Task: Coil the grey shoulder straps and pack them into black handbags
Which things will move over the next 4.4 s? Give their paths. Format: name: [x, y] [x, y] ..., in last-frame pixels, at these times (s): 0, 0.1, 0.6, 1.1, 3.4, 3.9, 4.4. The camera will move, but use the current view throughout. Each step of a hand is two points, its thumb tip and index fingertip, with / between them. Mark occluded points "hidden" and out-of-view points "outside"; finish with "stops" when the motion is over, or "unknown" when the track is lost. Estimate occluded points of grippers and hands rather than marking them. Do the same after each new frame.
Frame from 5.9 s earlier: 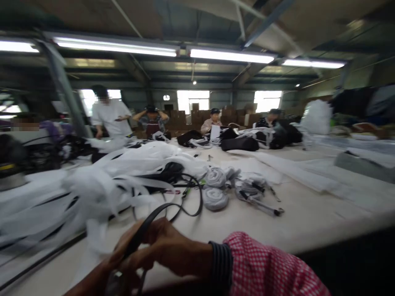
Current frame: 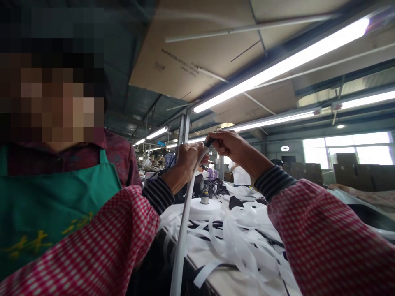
shoulder strap with metal clips in a white sleeve: [199, 160] [200, 160] [206, 179] [205, 182] hidden hidden [172, 207]
left hand: [205, 146]/[207, 150] [207, 145]/[210, 148] [215, 159]/[217, 158] [192, 175]/[198, 172] unknown
right hand: [208, 134]/[211, 139] [206, 137]/[210, 141] [213, 154]/[217, 160] [205, 186]/[208, 193] unknown

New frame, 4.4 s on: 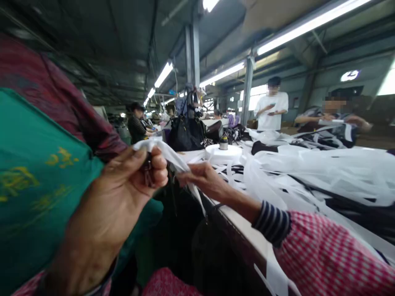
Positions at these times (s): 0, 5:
shoulder strap with metal clips in a white sleeve: [165, 154] [248, 255]
left hand: [154, 150]/[156, 145] [277, 293]/[270, 277]
right hand: [177, 175]/[183, 185] outside

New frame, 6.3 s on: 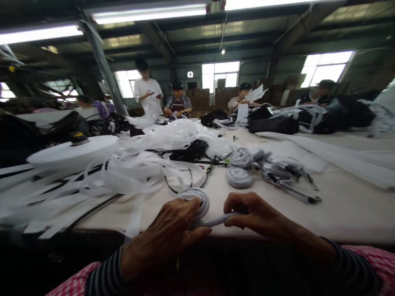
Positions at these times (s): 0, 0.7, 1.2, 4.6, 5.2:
shoulder strap with metal clips in a white sleeve: [194, 204] [219, 194] [222, 204] [207, 192] [205, 192]
left hand: [206, 231]/[199, 217] [213, 199]/[221, 205] [211, 205]/[219, 210] [209, 200]/[212, 202] [206, 206]/[212, 201]
right hand: [224, 224]/[226, 218] [230, 204]/[228, 200] [231, 214]/[223, 194] unknown

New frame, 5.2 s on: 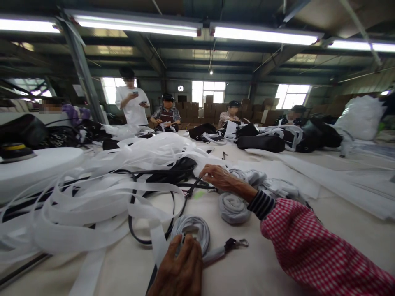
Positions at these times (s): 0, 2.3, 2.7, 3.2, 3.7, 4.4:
shoulder strap with metal clips in a white sleeve: [191, 235] [188, 192] [188, 191] [183, 188] [184, 190] [203, 217]
small white wrapping strip: hidden [244, 149] [242, 156] [190, 190] [191, 197] [207, 257]
left hand: [194, 260]/[202, 249] [186, 192]/[189, 194] [185, 189]/[188, 199] [178, 185]/[185, 188] [184, 189]/[191, 193] [203, 233]/[201, 233]
right hand: [205, 177]/[200, 179] [243, 148]/[244, 150] [237, 157]/[237, 160] [191, 194]/[193, 189] [189, 199]/[193, 199] [220, 265]/[207, 251]

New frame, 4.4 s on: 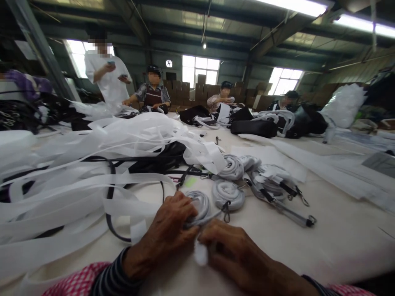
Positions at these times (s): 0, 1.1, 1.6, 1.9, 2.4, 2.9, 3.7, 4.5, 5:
shoulder strap with metal clips in a white sleeve: [196, 207] [194, 208] [192, 216] [192, 216] [194, 217] [192, 211] [193, 216] [196, 214] [198, 204]
small white wrapping strip: [201, 252] [199, 228] [197, 219] [197, 216] [200, 219] [191, 216] [196, 221] stops
left hand: [196, 223]/[194, 224] [197, 226]/[194, 225] [193, 202]/[191, 209] [191, 198]/[189, 207] [195, 203]/[193, 210] [192, 200]/[192, 200] [196, 204]/[191, 214] [194, 202]/[191, 212] [192, 197]/[192, 201]
right hand: [215, 258]/[201, 246] [198, 223]/[200, 230] [195, 209]/[200, 216] [195, 211]/[200, 219] [198, 208]/[202, 215] [194, 218]/[197, 207] [197, 214]/[200, 209] [199, 216]/[198, 219] unknown

